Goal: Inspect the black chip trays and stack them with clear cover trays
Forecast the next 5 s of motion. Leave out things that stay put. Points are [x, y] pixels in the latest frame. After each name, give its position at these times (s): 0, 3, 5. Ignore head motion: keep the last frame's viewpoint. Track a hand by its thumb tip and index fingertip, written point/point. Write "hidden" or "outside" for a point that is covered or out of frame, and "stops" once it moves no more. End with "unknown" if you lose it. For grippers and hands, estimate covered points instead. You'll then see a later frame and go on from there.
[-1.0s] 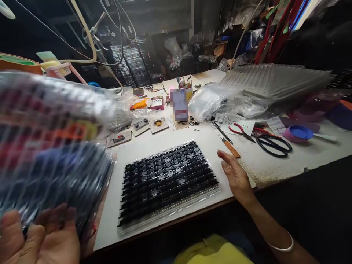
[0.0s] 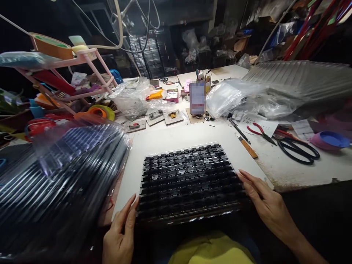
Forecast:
left hand: [135, 211]/[134, 196] [127, 183]/[138, 169] [133, 180]/[131, 170]

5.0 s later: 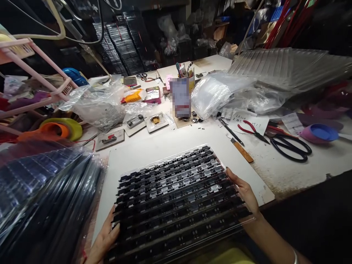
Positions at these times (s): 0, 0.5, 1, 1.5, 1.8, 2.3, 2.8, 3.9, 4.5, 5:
tray of black chip strips: [176, 199] [181, 200] [178, 202] [179, 203] [175, 201] [175, 191] [176, 189] [177, 189] [172, 184] [173, 178]
left hand: [114, 213]/[111, 198] [117, 225]/[117, 203] [115, 225]/[119, 200] [115, 223]/[121, 202] [120, 221]/[123, 201] [100, 228]/[111, 210] [117, 227]/[115, 207] [122, 227]/[124, 205] [122, 224]/[119, 205] [105, 226]/[107, 207]

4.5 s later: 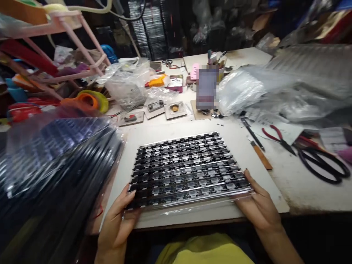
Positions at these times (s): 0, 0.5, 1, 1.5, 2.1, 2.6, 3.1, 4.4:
tray of black chip strips: [184, 169] [185, 163] [184, 165] [182, 165] [187, 162] [186, 163] [182, 162] [182, 159]
left hand: [136, 190]/[134, 175] [123, 188]/[124, 173] [133, 191]/[133, 175] [135, 188]/[136, 175] [135, 190]/[134, 174] [135, 192]/[137, 178] [135, 191]/[135, 176] [127, 180]/[137, 171]

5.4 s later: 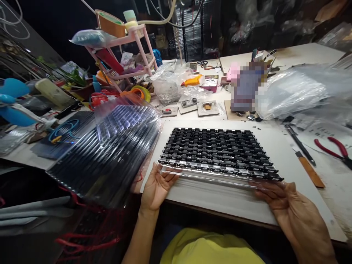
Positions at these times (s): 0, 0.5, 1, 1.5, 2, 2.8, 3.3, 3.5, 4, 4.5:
tray of black chip strips: [215, 153] [214, 151] [212, 150] [208, 151] [212, 154] [208, 169] [216, 170] [214, 168] [213, 173] [216, 169]
left hand: [157, 166]/[163, 165] [156, 165]/[164, 163] [156, 165]/[165, 162] [156, 166]/[165, 162] [158, 163]/[165, 155] [178, 180]/[171, 162] [213, 143]/[211, 129] [166, 162]/[164, 148] [163, 162]/[161, 153] [161, 154]/[164, 146]
right hand: [283, 180]/[270, 182] [291, 182]/[273, 182] [296, 181]/[270, 182] [301, 182]/[276, 188] [289, 201]/[265, 207] [267, 174]/[253, 166] [199, 250]/[185, 217] [311, 208]/[293, 191] [281, 187]/[273, 177] [280, 169]/[271, 155]

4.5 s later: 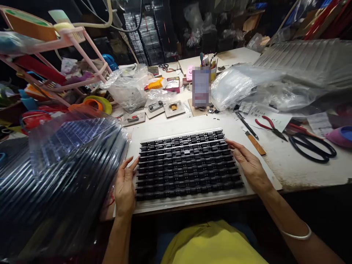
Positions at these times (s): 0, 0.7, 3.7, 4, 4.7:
tray of black chip strips: [186, 166] [188, 163] [193, 171] stops
clear ribbed cover tray: hidden hidden [60, 152] [71, 151] [99, 153]
left hand: [128, 169]/[131, 159] [125, 169]/[125, 158] [95, 133]/[100, 137] [127, 153]/[129, 148] [147, 163]/[149, 157]
right hand: [233, 151]/[227, 141] [245, 150]/[233, 140] unknown

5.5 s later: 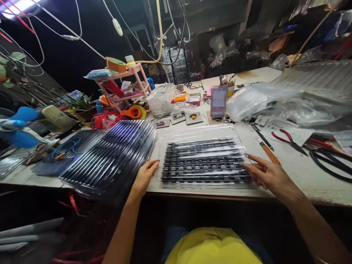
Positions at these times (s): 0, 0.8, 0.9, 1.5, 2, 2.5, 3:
tray of black chip strips: [202, 161] [202, 161] [202, 163] [212, 197] [206, 163] [202, 156] [204, 156]
clear ribbed cover tray: [201, 155] [202, 160] [202, 162] [213, 197] [205, 166] [202, 159] [204, 159]
clear ribbed plastic tray: hidden hidden hidden hidden [206, 162] [202, 155] [205, 155]
left hand: [159, 163]/[160, 162] [172, 156]/[170, 148] [167, 160]/[169, 152] [157, 180]/[165, 170] [168, 152]/[166, 160] [166, 160]/[167, 152] [165, 163]/[166, 155]
right hand: [244, 163]/[245, 155] [235, 152]/[226, 144] [240, 157]/[229, 148] [275, 187]/[258, 172] [238, 150]/[242, 156] [237, 154]/[242, 149] [239, 148]/[242, 141]

